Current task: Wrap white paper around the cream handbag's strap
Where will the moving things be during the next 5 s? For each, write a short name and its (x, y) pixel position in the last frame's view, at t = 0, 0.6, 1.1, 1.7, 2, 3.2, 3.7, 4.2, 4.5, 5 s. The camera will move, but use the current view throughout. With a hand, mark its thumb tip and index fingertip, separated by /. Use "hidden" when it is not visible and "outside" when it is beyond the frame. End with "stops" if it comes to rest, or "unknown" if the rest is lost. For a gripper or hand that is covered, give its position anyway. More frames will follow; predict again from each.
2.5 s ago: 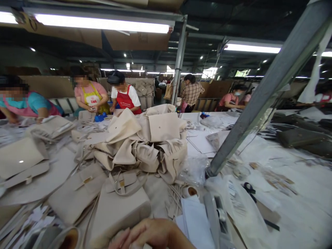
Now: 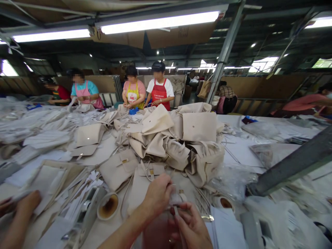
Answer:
cream handbag with strap: (165, 216) (168, 233) (170, 234) (173, 232) (172, 229) (173, 228) (183, 230) (186, 224) (187, 225) (176, 222)
white paper sheet: (227, 227) (227, 227) (227, 227) (227, 227) (227, 227) (227, 227) (227, 227) (227, 229) (228, 233) outside
left hand: (170, 189)/(173, 193) (177, 225)/(165, 213) (180, 242)/(172, 234) (177, 236)/(176, 234) (182, 243)/(175, 228) (175, 230)/(169, 239) (174, 206)/(169, 213) (174, 204)/(170, 210) (173, 203)/(171, 209) (185, 244)/(179, 205)
right hand: (175, 213)/(178, 212) (176, 234)/(172, 218) (177, 232)/(176, 214) (178, 238)/(175, 235) (174, 237)/(178, 239) outside/(173, 232) (208, 248)/(203, 246) (229, 235)/(228, 237) (232, 236)/(232, 242) (212, 244)/outside

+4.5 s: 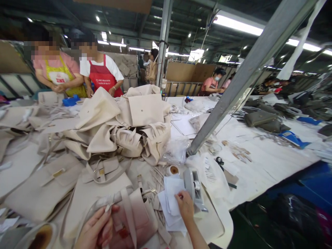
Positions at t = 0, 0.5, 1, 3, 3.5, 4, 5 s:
cream handbag with strap: (131, 220) (120, 223) (114, 234) (119, 229) (117, 228) (108, 227) (110, 222)
white paper sheet: (174, 194) (158, 232) outside (121, 235) (108, 245) (100, 243) (102, 228)
left hand: (111, 208)/(116, 211) (129, 240)/(125, 201) (117, 239)/(121, 204) (117, 218)/(120, 215) (109, 210)/(118, 221) (106, 221)/(111, 216) (109, 226)/(114, 221)
right hand: (177, 195)/(178, 198) (157, 218)/(158, 224) (150, 222)/(145, 215) (128, 244)/(130, 224) unknown

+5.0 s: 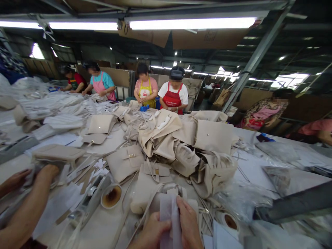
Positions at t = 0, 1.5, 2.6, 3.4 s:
cream handbag with strap: (174, 218) (178, 228) (179, 234) (182, 231)
white paper sheet: (170, 218) (170, 230) (167, 234) (172, 240)
left hand: (177, 221)/(177, 220) (177, 221)/(176, 225) (168, 237)/(168, 228) (176, 232)/(171, 228)
right hand: (177, 196)/(172, 204) (179, 197)/(176, 194) (174, 215)/(170, 201) (178, 213)/(169, 198)

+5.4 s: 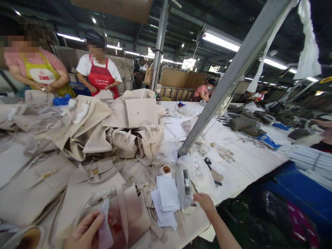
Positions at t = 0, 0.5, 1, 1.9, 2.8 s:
cream handbag with strap: (122, 218) (123, 220) (115, 219) (105, 230) (101, 229)
white paper sheet: (105, 225) (101, 229) (104, 214) (103, 213) outside
piece of clear tape: (192, 201) (192, 211) (135, 213) (104, 208) hidden
left hand: (105, 215)/(102, 211) (105, 211)/(103, 207) (103, 215)/(106, 217) (100, 221)/(106, 210) (99, 225)/(94, 232)
right hand: (193, 193)/(195, 201) (194, 204)/(197, 213) (135, 219)/(139, 226) (104, 213)/(108, 219) (103, 213)/(102, 210)

